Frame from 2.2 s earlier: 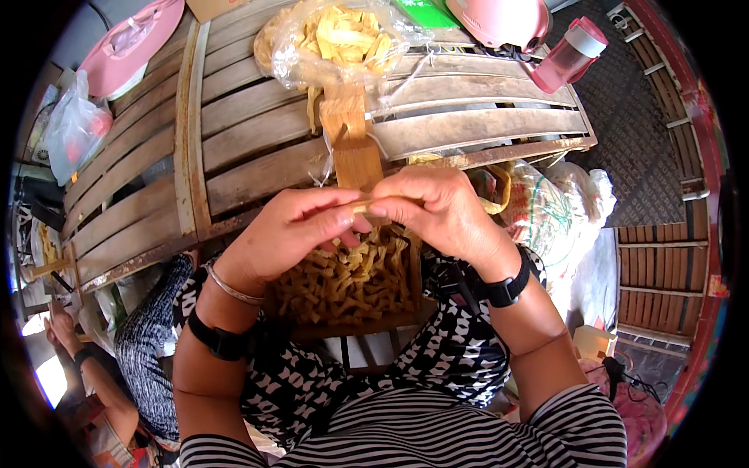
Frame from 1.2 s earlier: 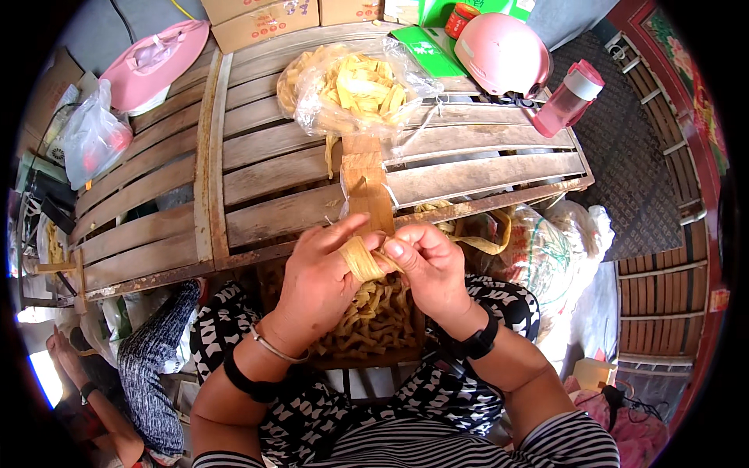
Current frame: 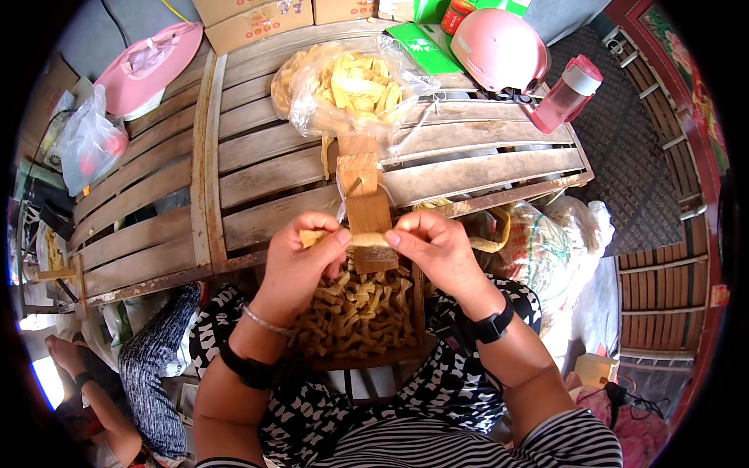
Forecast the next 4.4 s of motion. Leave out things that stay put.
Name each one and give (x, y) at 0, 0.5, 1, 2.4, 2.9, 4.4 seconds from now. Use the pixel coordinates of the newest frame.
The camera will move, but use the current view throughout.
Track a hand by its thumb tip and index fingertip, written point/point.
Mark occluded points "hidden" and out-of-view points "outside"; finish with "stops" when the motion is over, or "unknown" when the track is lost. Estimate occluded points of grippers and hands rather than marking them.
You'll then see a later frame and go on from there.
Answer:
yellow tofu skin strip: (360, 239) (340, 276) (379, 293) (355, 231) (333, 273) (340, 264)
left hand: (343, 234)/(336, 233) (363, 249)/(368, 251) (384, 313)/(387, 283) (338, 222)/(335, 221) (352, 254)/(362, 239) (323, 246)/(327, 239)
right hand: (386, 234)/(394, 237) (380, 261)/(374, 249) (371, 295)/(369, 301) (388, 228)/(398, 232) (370, 269)/(382, 268) (385, 251)/(389, 308)

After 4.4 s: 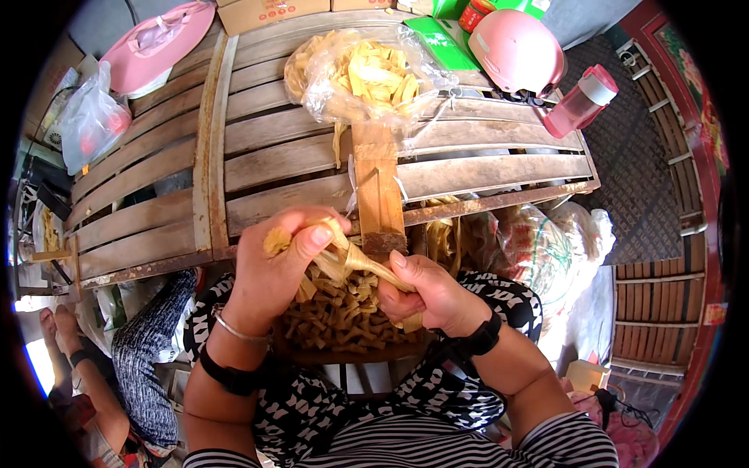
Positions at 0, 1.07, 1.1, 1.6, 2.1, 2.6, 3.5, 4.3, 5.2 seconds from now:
yellow tofu skin strip: (351, 257) (371, 289) (383, 312) (373, 275) (357, 270) (355, 265) (405, 346) (369, 282) (363, 259)
left hand: (336, 238)/(339, 232) (398, 299)/(401, 306) (402, 327)/(405, 333) (376, 281)/(386, 251) (346, 250)/(355, 248) (356, 255)/(351, 248) (418, 353)/(420, 352) (368, 292)/(380, 268) (351, 248)/(346, 241)
right hand: (397, 247)/(397, 305) (383, 293)/(391, 294) (390, 285)/(397, 288) (381, 256)/(372, 263) (385, 263)/(386, 300) (387, 255)/(386, 274) (393, 284)/(403, 281) (378, 271)/(385, 270) (392, 252)/(393, 263)

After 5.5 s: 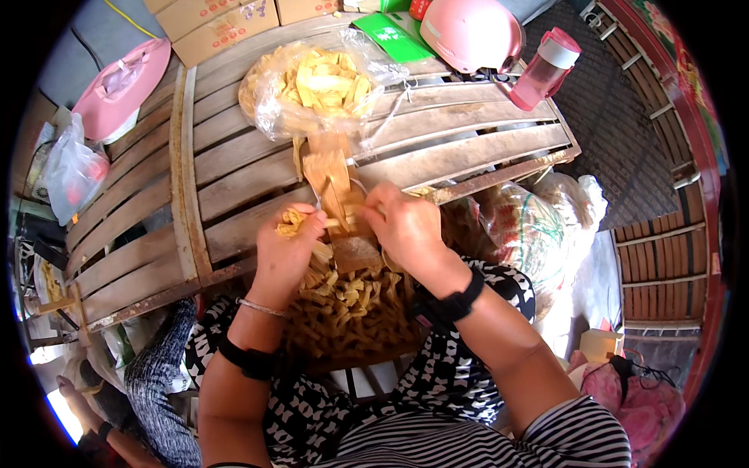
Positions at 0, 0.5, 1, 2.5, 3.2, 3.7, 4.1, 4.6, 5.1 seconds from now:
yellow tofu skin strip: (328, 222) (332, 259) (338, 304) (337, 280) (336, 289) (346, 299) (338, 281) (324, 263) (332, 225)
left hand: (322, 218)/(318, 212) (370, 303)/(382, 304) (355, 303)/(357, 271) (324, 270)/(314, 270) (364, 295)/(370, 303) (358, 293)/(367, 265) (349, 281)/(347, 266) (322, 260)/(321, 243) (321, 220)/(321, 214)
right hand: (361, 210)/(377, 202) (344, 294)/(360, 292) (335, 281)/(338, 298) (359, 268)/(367, 287) (355, 279)/(344, 273) (349, 281)/(346, 291) (345, 279)/(359, 277) (349, 262)/(350, 295) (366, 213)/(383, 213)

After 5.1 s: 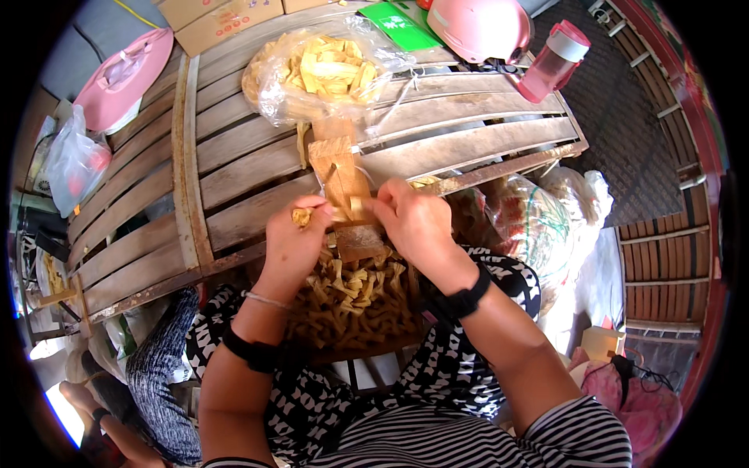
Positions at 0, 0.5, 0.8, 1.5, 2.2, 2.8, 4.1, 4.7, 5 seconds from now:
yellow tofu skin strip: (337, 213) (339, 295) (349, 280) (347, 287) (343, 262) (379, 181) (340, 246) (335, 255) (341, 274)
left hand: (326, 208)/(326, 202) (371, 302)/(381, 311) (373, 288)/(378, 264) (341, 271)/(345, 263) (335, 252)/(332, 246) (362, 203)/(353, 192) (344, 250)/(350, 230) (348, 261)/(353, 238) (348, 278)/(355, 264)
right hand: (372, 202)/(389, 202) (356, 287)/(374, 287) (350, 262)/(358, 277) (348, 262)/(355, 269) (358, 250)/(365, 267) (417, 197)/(421, 190) (365, 234)/(354, 237) (363, 246)/(350, 249) (355, 262)/(352, 264)

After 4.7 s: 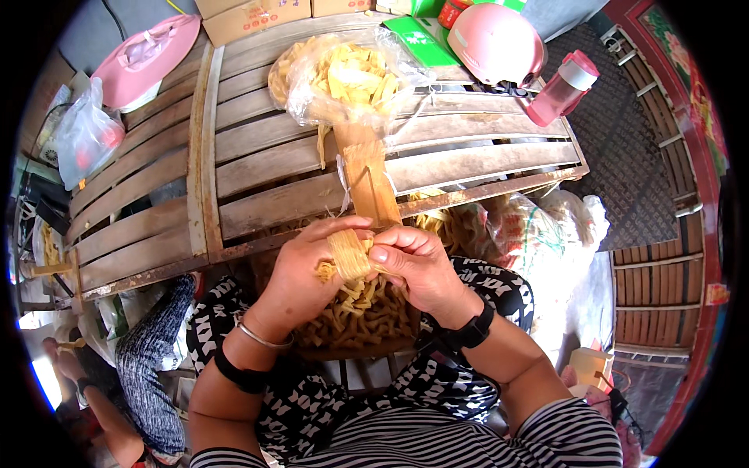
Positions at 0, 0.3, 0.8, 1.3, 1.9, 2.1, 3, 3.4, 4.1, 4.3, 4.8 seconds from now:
yellow tofu skin strip: (349, 255) (351, 274) (339, 277) (336, 245) (365, 278) (373, 276) (360, 216) (355, 218) hidden hidden hidden
short tofu skin offcut: hidden hidden hidden hidden hidden hidden hidden hidden (412, 129) (374, 68) hidden
left hand: (361, 262)/(368, 240) (358, 279)/(366, 266) (333, 251)/(338, 261) (320, 234)/(325, 230) (384, 291)/(382, 285) (388, 289)/(390, 291) (352, 218)/(346, 212) (352, 217)/(345, 213) (373, 296)/(373, 256) (378, 291)/(370, 261) (368, 331)/(377, 303)
right hand: (378, 248)/(364, 250) (366, 263)/(363, 266) (362, 258)/(350, 298) (373, 256)/(367, 292) (374, 257)/(373, 255) (385, 250)/(380, 244) (388, 210)/(395, 205) (396, 205)/(402, 201) (415, 143)/(413, 133) (387, 69)/(379, 53) (467, 245)/(455, 235)

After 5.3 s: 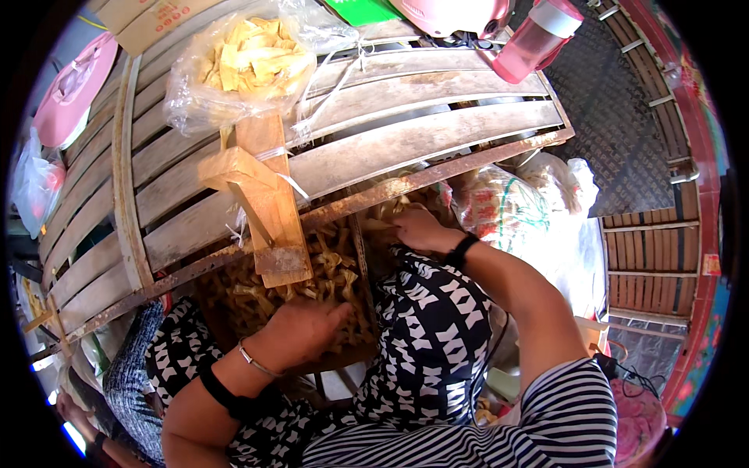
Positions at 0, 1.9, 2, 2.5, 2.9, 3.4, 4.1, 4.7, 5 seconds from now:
yellow tofu skin strip: (382, 225) (285, 324) (256, 317) (294, 335) (266, 306) (276, 299) (265, 297) (256, 278) (303, 396)
left hand: (333, 336)/(343, 313) (277, 315)/(279, 294) (259, 292)/(288, 301) (314, 354)/(312, 325) (280, 310)/(269, 299) (272, 307)/(275, 299) (252, 294)/(247, 287) (233, 258)/(237, 246) (327, 421)/(345, 408)
right hand: (390, 232)/(386, 225) (261, 307)/(276, 285) (265, 333)/(286, 314) (268, 309)/(282, 325) (281, 284)/(278, 290) (279, 310)/(289, 304) (281, 288)/(291, 300) (277, 274)/(277, 268) (288, 295)/(294, 292)

